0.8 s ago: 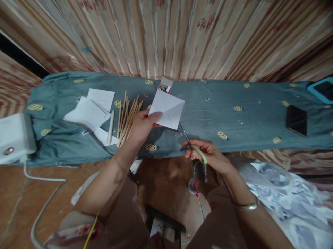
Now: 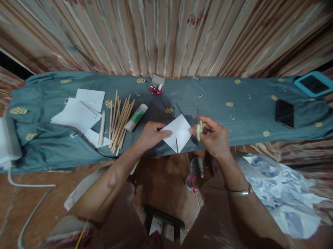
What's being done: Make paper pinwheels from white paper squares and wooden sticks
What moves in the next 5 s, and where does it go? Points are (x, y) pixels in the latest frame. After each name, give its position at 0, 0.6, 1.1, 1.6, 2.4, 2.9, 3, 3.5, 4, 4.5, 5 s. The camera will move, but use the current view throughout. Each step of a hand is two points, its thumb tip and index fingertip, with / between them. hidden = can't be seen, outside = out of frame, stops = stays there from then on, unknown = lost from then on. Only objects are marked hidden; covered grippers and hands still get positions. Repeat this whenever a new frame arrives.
white paper square: (177, 133) (178, 117) (170, 114) (154, 107) (154, 107) (154, 107) (154, 107) (154, 107) (154, 107) (157, 110) (157, 110)
green-handled scissors: (198, 123) (199, 116) (190, 116) (179, 128) (167, 140) (167, 141) (167, 141) (167, 141) (167, 141) stops
left hand: (172, 133)/(169, 136) (171, 121)/(170, 114) (172, 124)/(168, 127) (160, 112)/(156, 112) (157, 111)/(153, 112) (157, 112)/(153, 112) (157, 113)/(153, 112) (157, 112)/(153, 113) (157, 114)/(155, 113) (161, 118)/(159, 115) (162, 118)/(159, 115)
right hand: (190, 130)/(194, 121) (186, 122)/(192, 116) (177, 123)/(183, 116) (172, 130)/(171, 129) (162, 147)/(160, 146) (161, 148)/(160, 147) (161, 148)/(160, 147) (161, 148)/(161, 147) stops

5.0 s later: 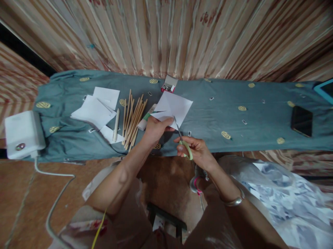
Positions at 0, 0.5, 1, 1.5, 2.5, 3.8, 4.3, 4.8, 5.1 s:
white paper square: (171, 111) (173, 112) (174, 113) (174, 113) (166, 105) (194, 131) (201, 123) (192, 118) (179, 117)
green-handled scissors: (182, 140) (183, 139) (183, 139) (183, 139) (200, 133) (217, 117) (229, 114) (216, 113) (204, 112)
left hand: (176, 119)/(173, 115) (178, 121)/(174, 118) (179, 122)/(175, 119) (179, 122)/(175, 118) (170, 114)/(166, 113) (188, 137)/(187, 139) (184, 131)/(183, 137) (194, 130)/(190, 134) (175, 114)/(174, 111)
right hand: (176, 148)/(174, 145) (176, 147)/(175, 145) (176, 147)/(176, 145) (176, 147)/(176, 145) (195, 138)/(191, 139) (202, 122)/(207, 118) (211, 118)/(218, 114) (203, 114)/(207, 114) (192, 112)/(195, 114)

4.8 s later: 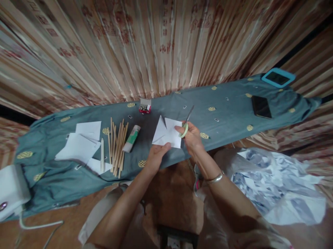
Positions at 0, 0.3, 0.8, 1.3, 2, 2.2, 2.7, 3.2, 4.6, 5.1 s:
white paper square: (168, 132) (158, 134) (141, 129) (142, 130) (142, 130) (141, 130) (141, 130) (145, 131) (147, 133) (147, 133)
green-handled scissors: (186, 123) (176, 125) (166, 150) (165, 152) (164, 152) (164, 152) (164, 153) (163, 152) stops
left hand: (171, 143)/(171, 146) (153, 132)/(154, 129) (136, 130)/(140, 127) (137, 129)/(142, 128) (137, 129)/(140, 127) (137, 129)/(140, 128) (136, 130)/(140, 128) (140, 131)/(143, 129) (144, 132)/(146, 132) (143, 132)/(146, 131)
right hand: (175, 127)/(180, 125) (165, 129)/(170, 128) (161, 156)/(161, 158) (160, 161)/(161, 160) (159, 162)/(159, 159) (159, 164)/(160, 158) (159, 164)/(160, 159) (157, 162)/(160, 159) stops

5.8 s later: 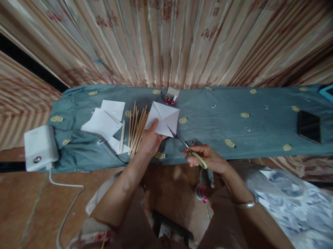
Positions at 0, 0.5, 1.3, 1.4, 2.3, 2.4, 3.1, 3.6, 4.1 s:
white paper square: (163, 119) (173, 129) (183, 144) (184, 141) (184, 124) (184, 123) (183, 124) (167, 116) (167, 116)
green-handled scissors: (190, 151) (206, 139) (206, 135) (207, 134) (209, 125) (209, 126) (204, 129) (188, 146) (188, 150)
left hand: (160, 119)/(158, 114) (170, 127)/(170, 124) (184, 137)/(182, 138) (184, 135)/(183, 137) (192, 129)/(185, 121) (191, 128)/(184, 120) (186, 129)/(183, 125) (172, 119)/(167, 115) (173, 120)/(166, 117)
right hand: (186, 163)/(185, 158) (198, 143)/(197, 143) (196, 143)/(197, 136) (196, 142)/(198, 135) (194, 129)/(199, 126) (195, 129)/(199, 127) (190, 134)/(196, 130) (183, 154)/(179, 150) (183, 159)/(179, 155)

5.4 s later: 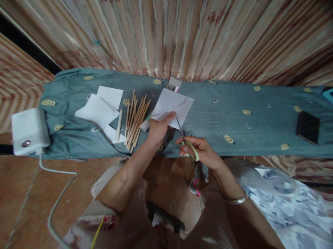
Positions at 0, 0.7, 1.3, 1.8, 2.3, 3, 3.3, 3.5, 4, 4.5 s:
white paper square: (172, 109) (172, 109) (175, 110) (175, 111) (176, 112) (176, 112) (176, 111) (171, 110) (179, 124) (184, 128)
green-handled scissors: (186, 142) (186, 141) (187, 141) (188, 141) (188, 141) (188, 140) (187, 142) (188, 143) (209, 133) (211, 120)
left hand: (177, 113)/(171, 114) (176, 116)/(170, 115) (177, 118)/(173, 116) (178, 119)/(173, 116) (178, 120)/(173, 118) (178, 120)/(174, 118) (178, 120)/(174, 118) (175, 117)/(171, 116) (180, 129)/(176, 130) (181, 132)/(178, 123)
right hand: (180, 148)/(177, 147) (180, 150)/(177, 146) (180, 149)/(178, 146) (180, 149)/(180, 146) (180, 149)/(180, 146) (179, 151)/(181, 146) (179, 151)/(180, 147) (181, 154)/(181, 149) (206, 138)/(211, 129) (211, 126)/(218, 119)

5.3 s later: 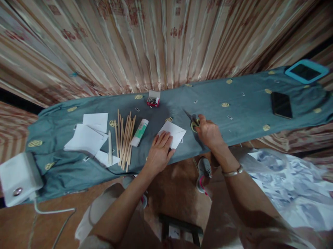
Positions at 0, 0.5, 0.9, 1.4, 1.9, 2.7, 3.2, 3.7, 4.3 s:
green and white glue stick: (139, 133) (139, 133) (139, 133) (139, 133) (139, 133) (142, 130) (169, 134) (182, 126) (182, 127)
white glue stick cap: (135, 142) (135, 142) (135, 142) (135, 142) (135, 142) (132, 139) (161, 146) (150, 141) hidden
left hand: (174, 149)/(172, 138) (174, 150)/(173, 138) (168, 151)/(167, 140) (160, 154)/(160, 142) (156, 152)/(156, 141) (140, 136)/(138, 132) (167, 140)/(168, 139) (158, 139)/(157, 135) (153, 137)/(155, 128)
right hand: (197, 127)/(200, 117) (173, 131)/(177, 120) (182, 129)/(184, 118) (185, 129)/(185, 119) (189, 127)/(186, 118) (178, 131)/(176, 123) (168, 140)/(167, 137) (181, 127)/(181, 130) (181, 127)/(181, 128)

